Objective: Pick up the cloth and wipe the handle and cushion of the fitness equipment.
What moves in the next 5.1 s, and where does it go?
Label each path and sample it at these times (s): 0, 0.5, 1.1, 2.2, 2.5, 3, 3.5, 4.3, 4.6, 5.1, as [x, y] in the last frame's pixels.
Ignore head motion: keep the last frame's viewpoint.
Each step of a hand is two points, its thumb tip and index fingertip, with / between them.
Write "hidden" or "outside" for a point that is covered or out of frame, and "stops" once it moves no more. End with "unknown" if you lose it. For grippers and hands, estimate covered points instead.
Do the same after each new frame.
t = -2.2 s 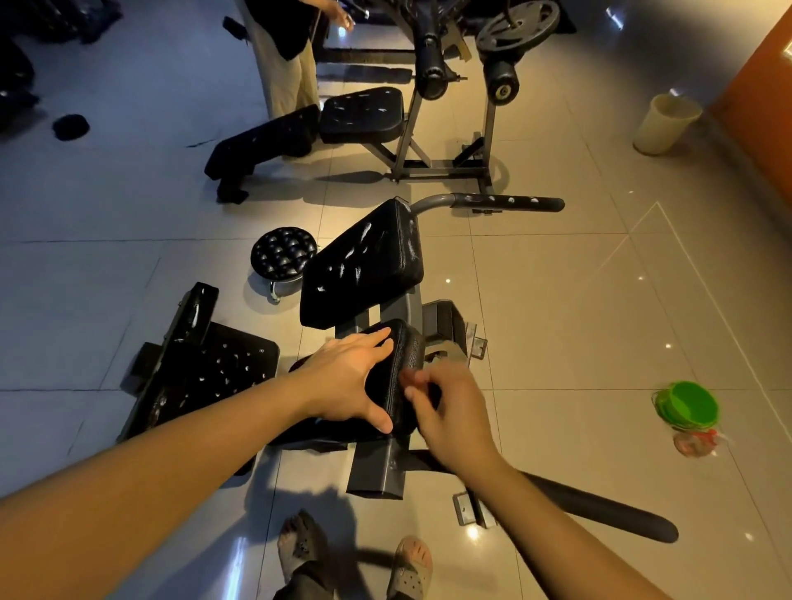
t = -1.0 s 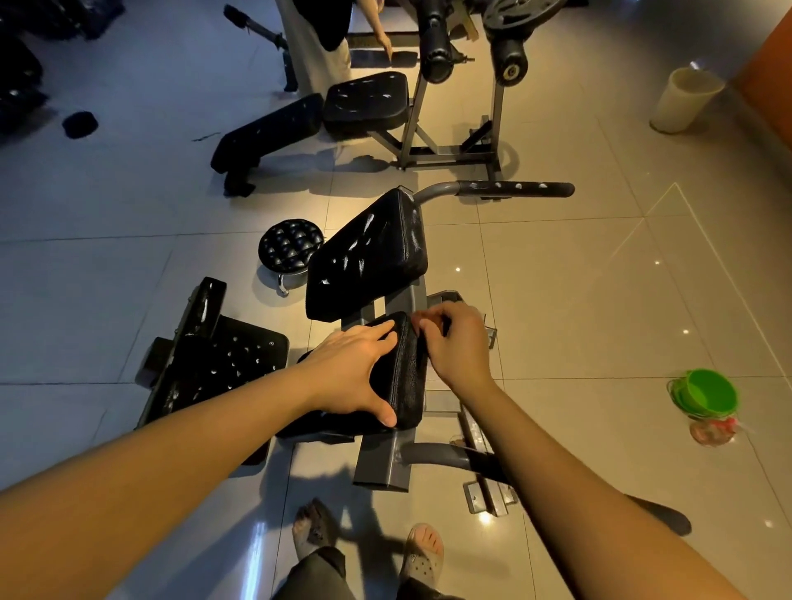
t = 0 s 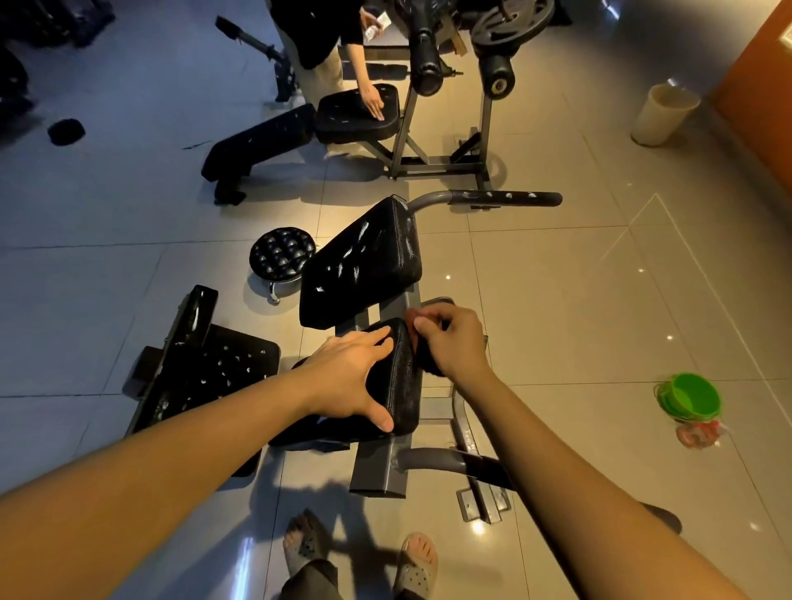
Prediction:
reddish-brown cloth: [417, 328] [419, 337] [414, 356] [422, 343] [436, 343] [399, 423] [363, 445] [317, 454] [317, 448] [325, 446]
left hand: [395, 423]/[397, 330] [393, 422]/[394, 332] [393, 422]/[393, 333] [393, 422]/[393, 331] [392, 423]/[393, 331] [363, 425]/[391, 330] [319, 400]/[347, 329] [281, 451]/[318, 354] [280, 451]/[314, 350] [289, 437]/[311, 368]
right hand: [420, 320]/[414, 316] [423, 324]/[416, 320] [416, 352]/[408, 355] [420, 339]/[433, 335] [443, 343]/[449, 335] [404, 429]/[406, 421] [368, 447]/[369, 438] [317, 454]/[320, 450] [310, 452]/[317, 449] [321, 447]/[328, 448]

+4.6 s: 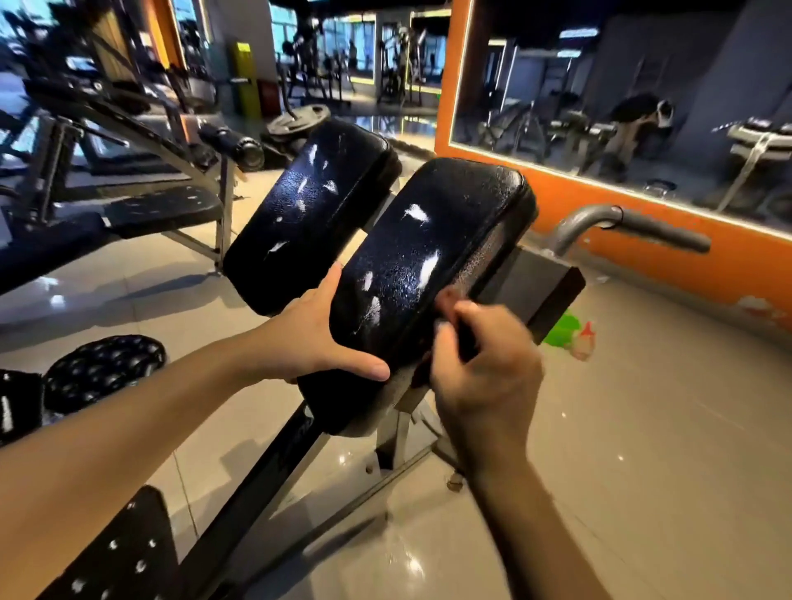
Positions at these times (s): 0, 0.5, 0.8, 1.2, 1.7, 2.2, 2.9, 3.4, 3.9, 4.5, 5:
reddish-brown cloth: [452, 312] [473, 278] [404, 396] [382, 414] [413, 370] [446, 320] [472, 279] [456, 293] [417, 365] [444, 341] [397, 410]
left hand: [388, 380]/[341, 258] [380, 367]/[353, 271] [376, 361]/[346, 273] [382, 370]/[325, 281] [379, 368]/[350, 308] [377, 367]/[347, 300] [375, 362]/[350, 300] [379, 390]/[347, 303] [365, 365]/[345, 309] [359, 382]/[334, 301] [362, 390]/[325, 297]
right hand: [445, 327]/[450, 319] [467, 286]/[473, 288] [398, 404]/[402, 395] [379, 427]/[384, 418] [412, 380]/[417, 378] [438, 328]/[446, 327] [476, 278]/[484, 274] [453, 296]/[464, 295] [418, 369]/[427, 367] [436, 350]/[445, 346] [387, 418]/[394, 415]

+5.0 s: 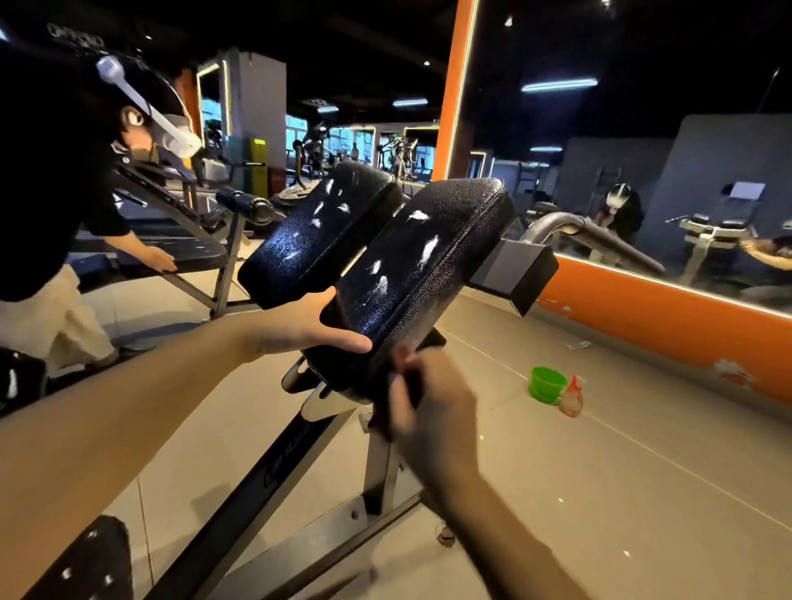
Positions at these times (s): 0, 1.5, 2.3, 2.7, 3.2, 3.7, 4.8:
reddish-brown cloth: [401, 369] [420, 313] [492, 222] [460, 265] [436, 317] [381, 371] [507, 205]
left hand: [370, 347]/[336, 288] [382, 345]/[337, 290] [393, 343]/[354, 297] [382, 340]/[350, 294] [387, 347]/[347, 294] [386, 344]/[340, 292] [393, 333]/[357, 290]
right hand: [392, 377]/[398, 372] [416, 329]/[427, 326] [490, 224]/[497, 222] [462, 273]/[473, 271] [428, 330]/[434, 322] [375, 386]/[383, 376] [516, 193]/[527, 195]

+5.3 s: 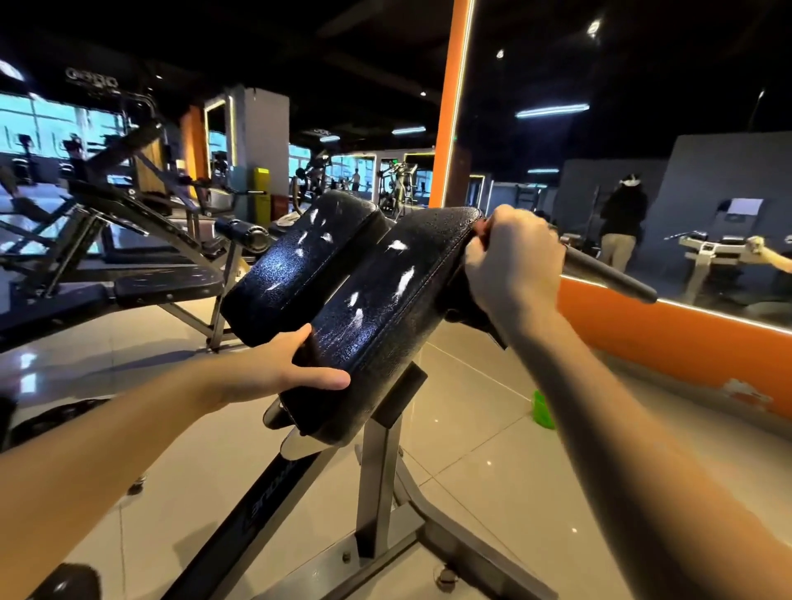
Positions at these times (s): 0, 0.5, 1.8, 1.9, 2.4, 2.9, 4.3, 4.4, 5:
reddish-brown cloth: [479, 235] [460, 253] [471, 227] [435, 274] [417, 300] [400, 336] [378, 377] [367, 387] [385, 394]
right hand: [481, 231]/[491, 232] [460, 262]/[465, 260] [453, 240]/[476, 233] [420, 297]/[438, 281] [409, 329]/[421, 306] [397, 365]/[402, 330] [363, 392]/[380, 365] [364, 397]/[376, 369] [379, 405]/[388, 382]

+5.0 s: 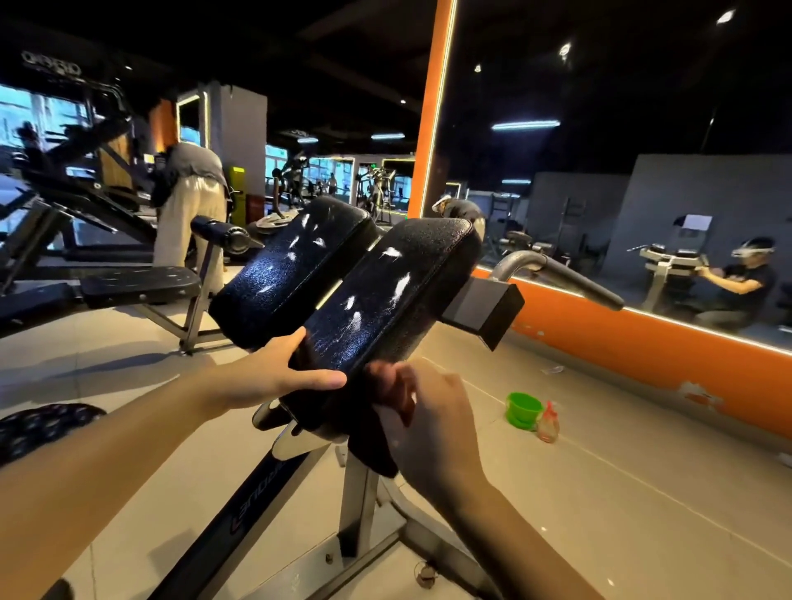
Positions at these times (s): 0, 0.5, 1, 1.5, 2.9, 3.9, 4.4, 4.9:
reddish-brown cloth: [385, 392] [364, 354] [345, 253] [369, 200] [361, 328] [401, 248] [380, 260] [368, 274]
left hand: [350, 374]/[312, 323] [341, 349]/[355, 312] [333, 238]/[333, 238] [371, 188]/[367, 213] [359, 314]/[340, 311] [397, 232]/[385, 232] [381, 247]/[368, 245] [366, 260]/[358, 257]
right hand: [378, 402]/[388, 381] [355, 376]/[385, 335] [335, 246]/[358, 244] [400, 177]/[403, 191] [459, 258]/[431, 223] [463, 256]/[429, 225] [464, 250]/[433, 219] [464, 236]/[435, 201]

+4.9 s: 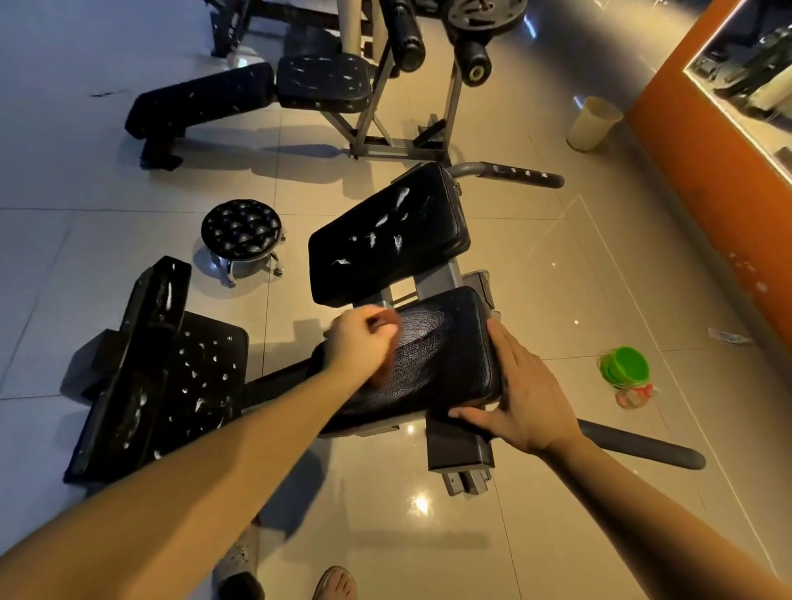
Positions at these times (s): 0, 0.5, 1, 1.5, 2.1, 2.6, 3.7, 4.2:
reddish-brown cloth: [386, 344] [373, 366] [324, 384] [304, 380] [384, 341] [407, 329] [463, 327] [422, 331]
left hand: [393, 327]/[393, 312] [383, 350]/[385, 335] [326, 372]/[324, 358] [305, 362]/[308, 356] [387, 324]/[388, 311] [413, 308]/[412, 292] [462, 327]/[470, 307] [423, 332]/[424, 315]

